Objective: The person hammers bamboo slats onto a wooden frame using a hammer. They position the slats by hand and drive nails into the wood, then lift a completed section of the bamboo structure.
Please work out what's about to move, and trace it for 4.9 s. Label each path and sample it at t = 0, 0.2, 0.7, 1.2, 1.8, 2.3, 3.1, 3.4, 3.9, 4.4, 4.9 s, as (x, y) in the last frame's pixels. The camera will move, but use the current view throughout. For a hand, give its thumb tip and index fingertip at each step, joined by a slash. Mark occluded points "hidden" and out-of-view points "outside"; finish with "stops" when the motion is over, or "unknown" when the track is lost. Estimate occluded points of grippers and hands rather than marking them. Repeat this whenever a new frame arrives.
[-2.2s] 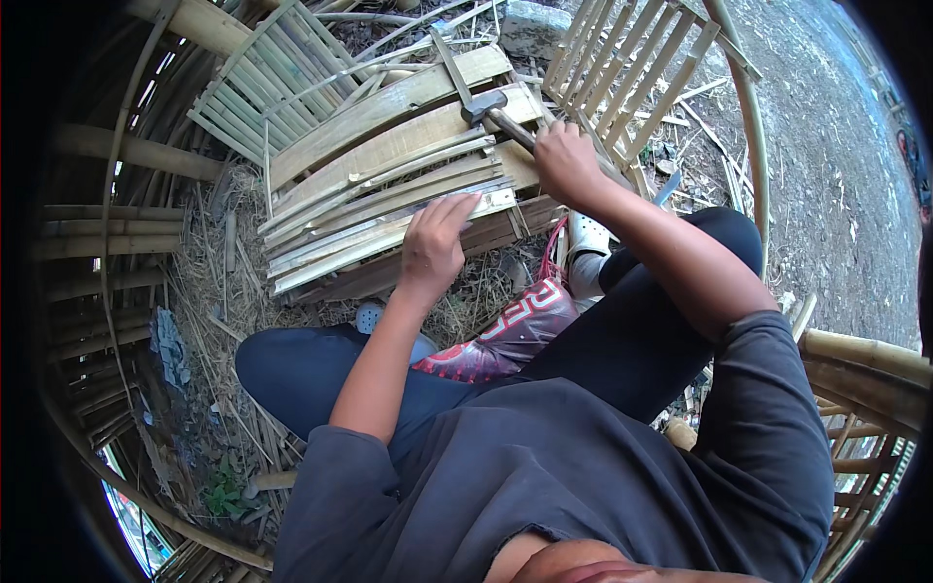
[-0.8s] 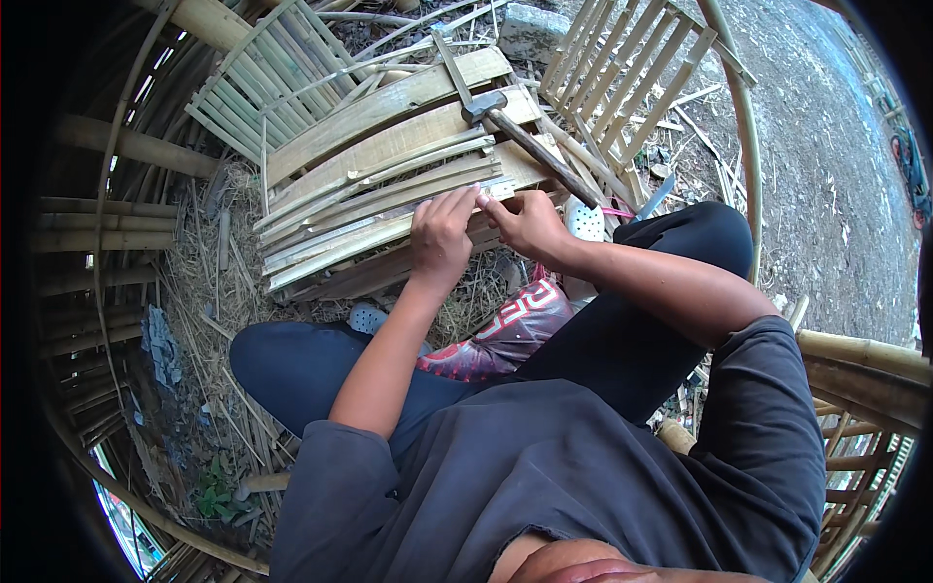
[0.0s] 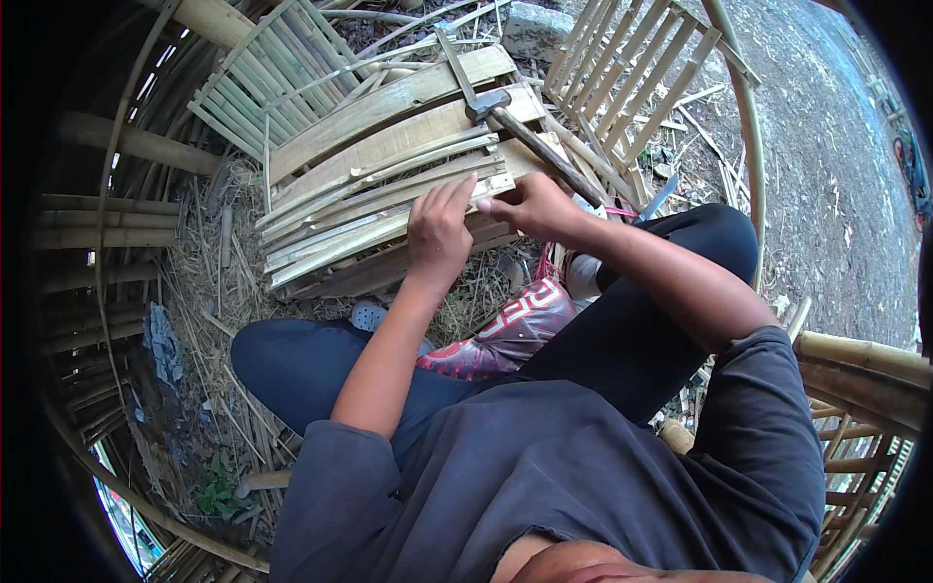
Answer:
hammer with wooden handle: (519, 130) (517, 130) (522, 114) (589, 165) (552, 216) (547, 227) (591, 126) (589, 112) (576, 123) (546, 138) (530, 146)
left hand: (458, 208)/(472, 174) (458, 213)/(477, 181) (464, 214)/(479, 185) (467, 210)/(473, 185) (426, 204)/(452, 165) (418, 202)/(446, 158) (449, 219)/(462, 197) (459, 222)/(464, 191) (473, 226)/(466, 188) (471, 222)/(466, 187) (469, 219)/(459, 191)
right hand: (478, 205)/(506, 221) (528, 180)/(547, 171) (549, 142)/(574, 143) (650, 129)/(663, 126) (606, 173)/(610, 163) (600, 173)/(610, 167) (661, 114)/(666, 117) (659, 113)/(663, 114) (642, 127)/(648, 124) (613, 168)/(622, 167) (590, 196)/(597, 199)

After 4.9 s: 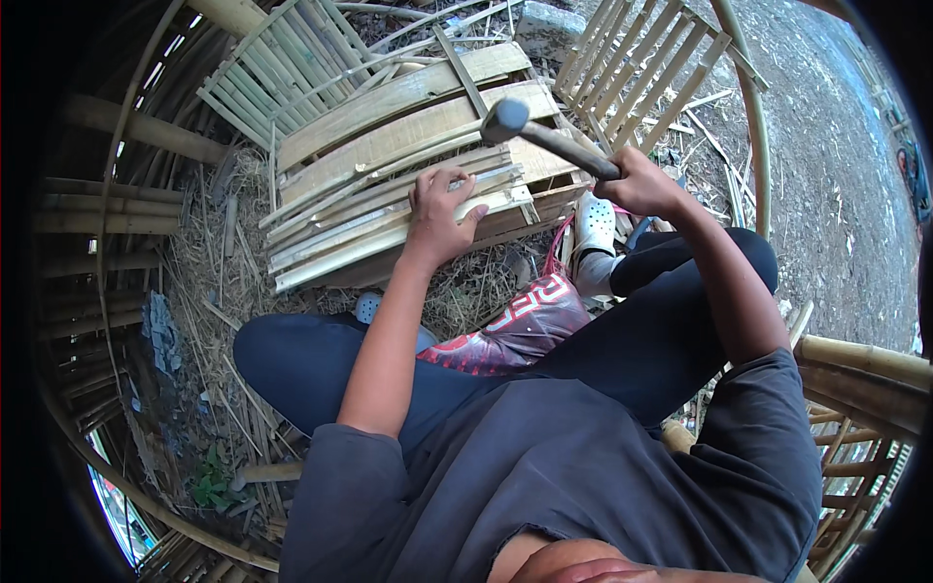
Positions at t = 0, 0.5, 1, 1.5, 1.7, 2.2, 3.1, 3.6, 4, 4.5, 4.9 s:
hammer with wooden handle: (548, 138) (549, 110) (526, 120) (543, 103) (536, 111) (539, 75) (526, 144) (549, 129) (526, 55) (528, 103) (546, 122)
left hand: (483, 211)/(474, 183) (455, 162)/(452, 142) (435, 119)/(418, 96) unknown
right hand: (604, 191)/(610, 195) (597, 165)/(606, 173) (556, 143)/(584, 176) (557, 147)/(574, 186) (565, 143)/(588, 182) (573, 111)/(602, 117) (553, 131)/(575, 94) (566, 119)/(585, 89) (545, 57)/(575, 71) (550, 118)/(548, 155) (547, 134)/(540, 164)

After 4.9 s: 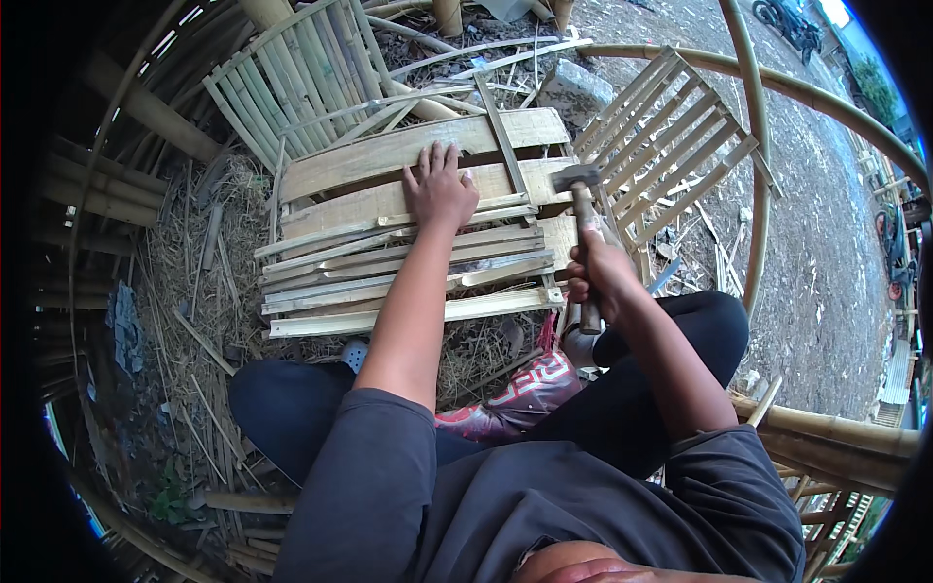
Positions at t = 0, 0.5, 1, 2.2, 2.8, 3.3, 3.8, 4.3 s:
hammer with wooden handle: (585, 213) (560, 208) (562, 213) (552, 189) (556, 206) (551, 214) (585, 195) (589, 207)
right hand: (584, 225)/(572, 255) (567, 215)/(558, 249) (604, 235)/(625, 233) (588, 228)/(608, 225) (577, 241)/(599, 259) (575, 247)/(601, 255) (594, 223)/(596, 260) (596, 220)/(596, 252)

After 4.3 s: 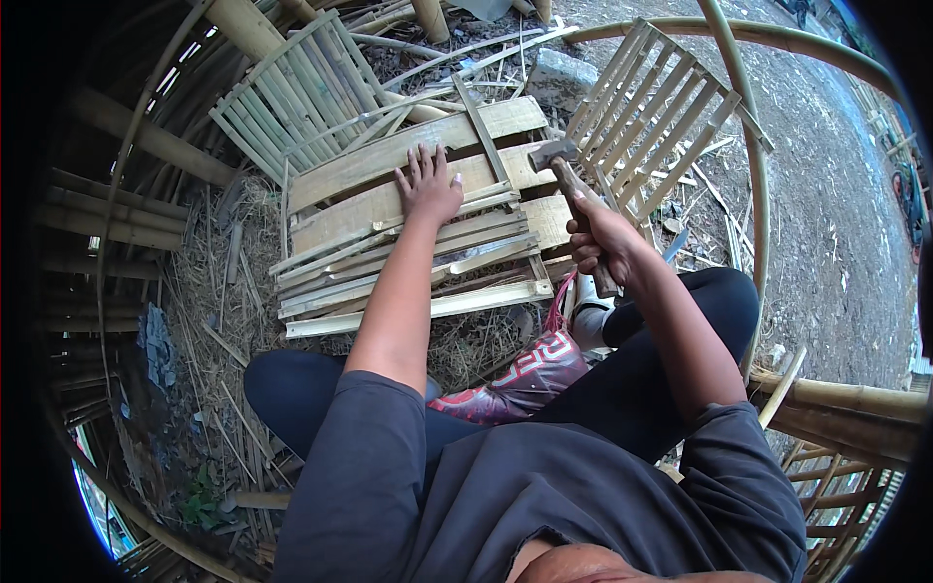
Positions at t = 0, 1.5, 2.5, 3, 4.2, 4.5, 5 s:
hammer with wooden handle: (567, 184) (561, 202) (501, 214) (516, 139) (542, 183) (545, 201) (543, 200)
right hand: (576, 195)/(578, 226) (555, 199)/(542, 221) (508, 218)/(501, 241) (532, 183)/(553, 214) (598, 148)/(596, 145) (591, 160)/(595, 158) (592, 156)/(591, 154)

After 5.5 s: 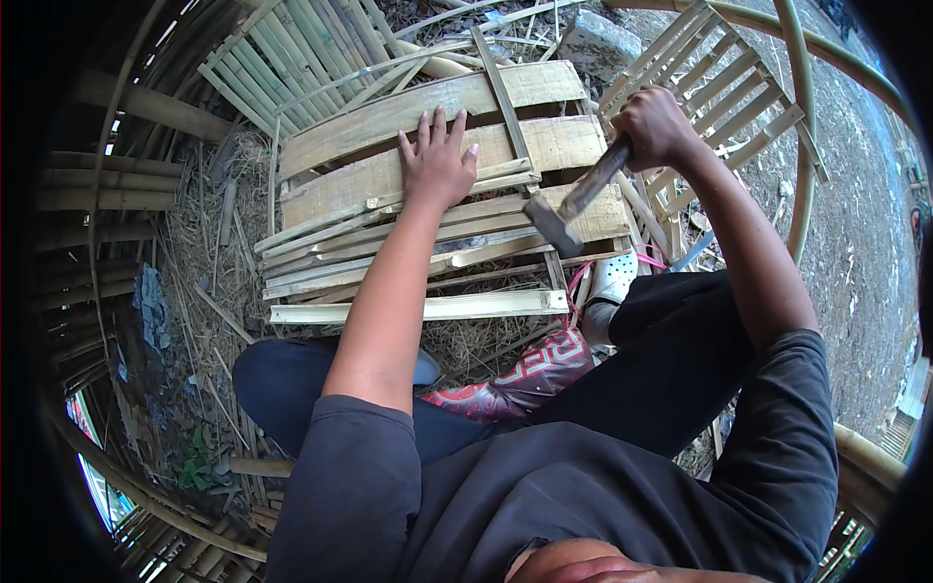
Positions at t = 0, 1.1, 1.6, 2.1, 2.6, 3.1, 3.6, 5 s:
hammer with wooden handle: (585, 194) (564, 160) (552, 112) (555, 52) (598, 110) (648, 118) (614, 129) (615, 115)
loose narrow bamboo slat: (386, 201) (386, 201) (386, 201) (386, 201) (386, 206) (377, 217) (379, 217) (380, 238)
right hand: (633, 142)/(634, 137) (633, 136)/(637, 132) (631, 111)/(638, 114) (628, 107)/(639, 107) (617, 192)/(640, 207) (633, 193)/(659, 217) (616, 208)/(642, 231) (605, 180)/(624, 206)

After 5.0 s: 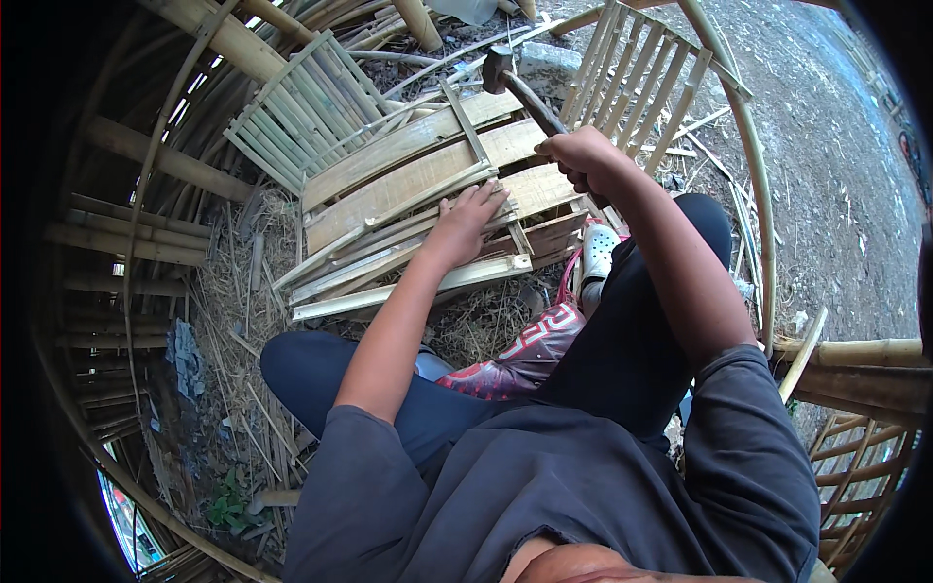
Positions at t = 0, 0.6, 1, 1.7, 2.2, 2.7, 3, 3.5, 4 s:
hammer with wooden handle: (529, 101) (525, 115) (544, 135) (532, 165) (544, 169) (532, 178) (529, 176) (531, 174) (534, 157)
left hand: (474, 232)/(505, 194) (486, 227)/(500, 196) (457, 195)/(467, 186) (464, 167)/(451, 139) (459, 169)/(452, 141) (457, 170)/(452, 139) unknown
right hand: (539, 150)/(558, 165) (542, 163)/(566, 176) (567, 180)/(586, 194) (555, 198)/(584, 217) (558, 204)/(581, 216) (555, 199)/(586, 224) (554, 199)/(579, 226) (554, 201)/(580, 221) (556, 189)/(585, 214)

